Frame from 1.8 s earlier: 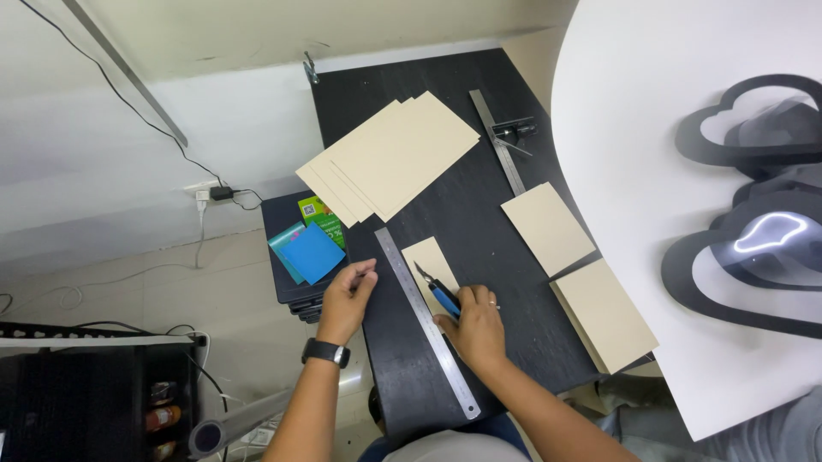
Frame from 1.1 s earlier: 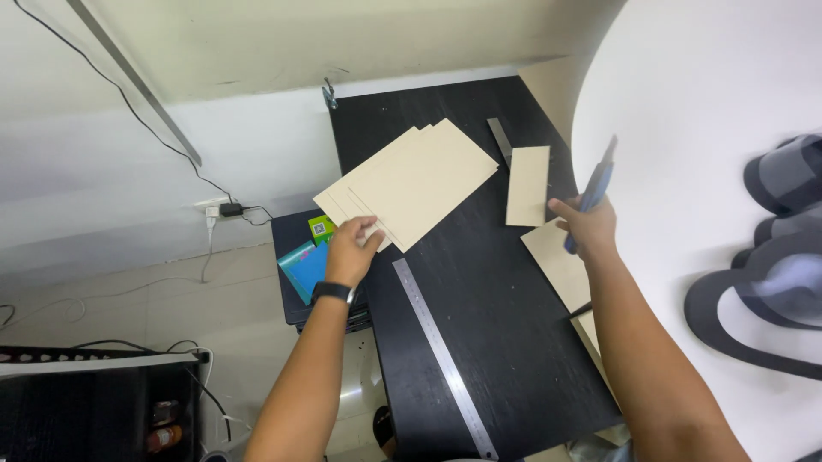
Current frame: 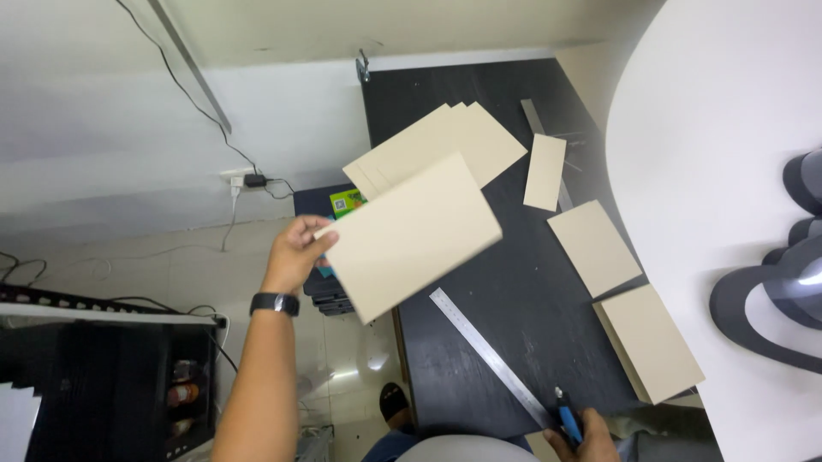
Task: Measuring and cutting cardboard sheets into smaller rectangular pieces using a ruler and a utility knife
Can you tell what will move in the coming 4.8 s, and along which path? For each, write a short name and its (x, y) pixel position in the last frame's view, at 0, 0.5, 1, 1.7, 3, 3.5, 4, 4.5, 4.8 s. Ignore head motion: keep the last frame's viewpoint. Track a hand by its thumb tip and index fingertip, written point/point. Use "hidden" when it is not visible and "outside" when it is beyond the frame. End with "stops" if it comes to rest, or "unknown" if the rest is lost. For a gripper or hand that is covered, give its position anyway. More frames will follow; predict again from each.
blue and black utility knife: (568, 420) (697, 454) (533, 373) (544, 349) (492, 298) (498, 295) (512, 365) stops
steel ruler: (496, 363) (614, 359) (478, 324) (483, 325) (486, 322) stops
beige cardboard sheet: (408, 236) (426, 322) (466, 294) stops
left hand: (335, 236)/(329, 226) (351, 298)/(348, 293) (471, 311)/(453, 266) (482, 326)/(466, 263) (488, 325)/(469, 260) stops
right hand: (545, 433)/(573, 425) (653, 456)/(675, 454) (506, 390)/(517, 391) (518, 366)/(529, 365) (501, 320)/(496, 288) (506, 317)/(502, 287) (520, 391)/(516, 349) stops

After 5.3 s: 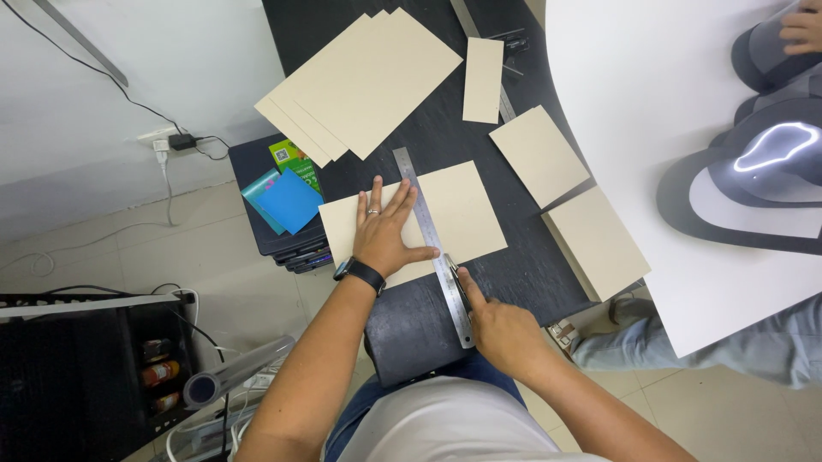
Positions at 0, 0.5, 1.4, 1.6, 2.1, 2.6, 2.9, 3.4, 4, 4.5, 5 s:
blue and black utility knife: (462, 293) (452, 214) (472, 310) (477, 267) (433, 203) (475, 293) (435, 197) (450, 258) (435, 197) (454, 260) (499, 214)
beige cardboard sheet: (414, 225) (412, 225) (413, 226) (413, 228) (410, 225) (409, 226) (409, 227) (411, 228) (409, 227) (409, 228) (382, 237)
right hand: (476, 316)/(465, 275) (460, 240)/(458, 199) (488, 342)/(481, 296) (485, 292)/(481, 258) (444, 221)/(437, 195) (478, 282)/(471, 249) (444, 218)/(439, 192) (466, 288)/(457, 255) (442, 221)/(438, 192) (468, 289)/(459, 256) (487, 239)/(509, 234)

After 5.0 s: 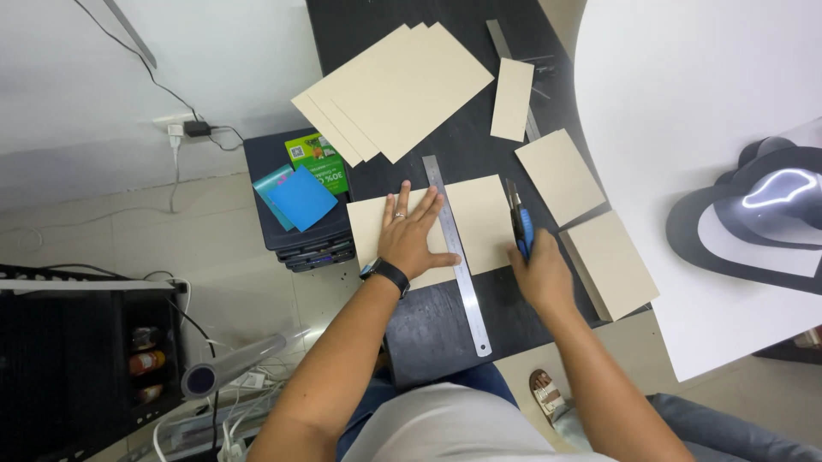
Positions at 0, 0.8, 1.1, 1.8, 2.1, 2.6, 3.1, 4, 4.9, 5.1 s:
blue and black utility knife: (521, 227) (617, 138) (508, 240) (554, 333) (503, 319) (515, 270) (450, 233) (446, 217) (476, 300) (478, 298)
steel ruler: (457, 255) (456, 258) (457, 259) (487, 262) (444, 255) (437, 263) (434, 262) (440, 262) stops
beige cardboard sheet: (406, 240) (405, 240) (404, 241) (422, 241) (431, 236) stops
small cardboard rectangle: (483, 225) (558, 167) (555, 174) stops
left hand: (462, 260)/(441, 197) (461, 254)/(437, 194) (382, 253)/(342, 224) (399, 261)/(360, 220) (408, 245)/(365, 201) (440, 262)/(421, 210) (441, 275)/(420, 211) (445, 275)/(424, 212) stops
right hand: (509, 250)/(530, 248) (595, 178)/(617, 156) (476, 270)/(504, 254) (516, 351)/(539, 349) (469, 344)/(491, 340) (490, 290)/(508, 284) (455, 256)/(451, 216) (462, 239)/(452, 214) (482, 330)/(474, 287) (484, 327)/(478, 285)

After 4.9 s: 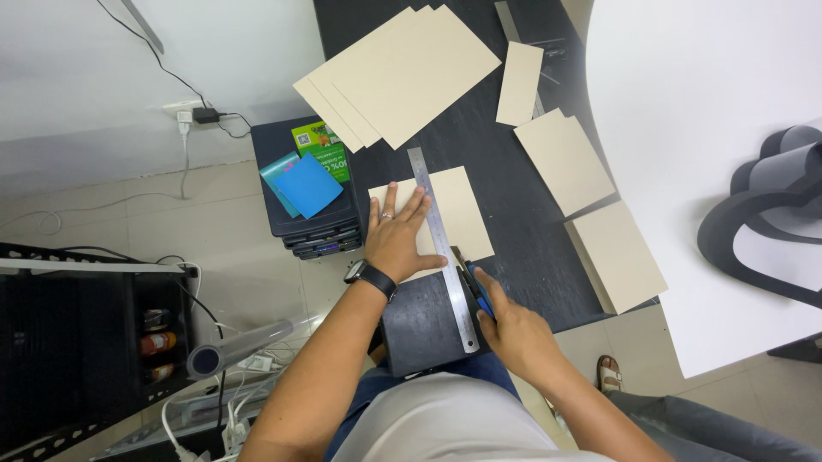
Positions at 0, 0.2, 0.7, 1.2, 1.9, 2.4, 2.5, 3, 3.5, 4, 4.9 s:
blue and black utility knife: (478, 290) (479, 287) (479, 289) (478, 292) (467, 283) (450, 206) (444, 206) (469, 287) (454, 202) (455, 237) (445, 202)
right hand: (483, 320)/(477, 276) (485, 317)/(481, 274) (484, 318)/(478, 276) (485, 319)/(478, 278) (486, 316)/(474, 277) (457, 229)/(452, 191) (450, 229)/(446, 192) (486, 319)/(474, 277) (462, 229)/(456, 190) (466, 271)/(456, 236) (454, 228)/(446, 194)

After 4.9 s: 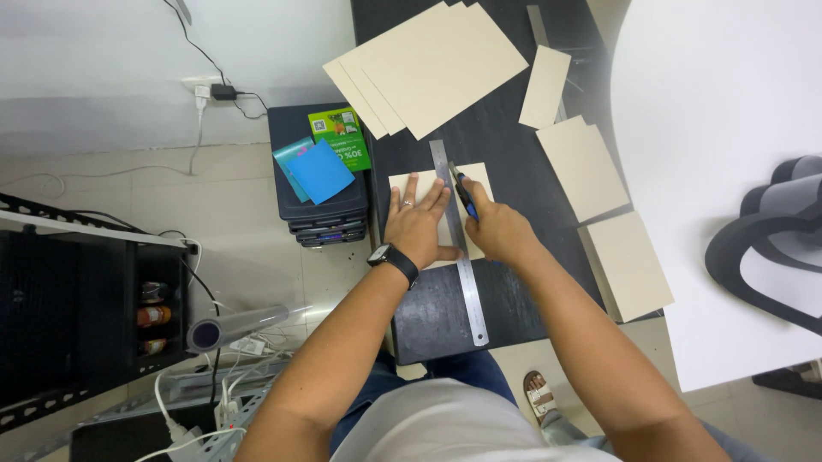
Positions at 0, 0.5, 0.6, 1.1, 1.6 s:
blue and black utility knife: (465, 195) (495, 301) (503, 283) (464, 198) (498, 306)
right hand: (471, 222)/(466, 188) (504, 331)/(497, 288) (510, 307)/(503, 266) (470, 223)/(465, 192) (509, 336)/(500, 292)

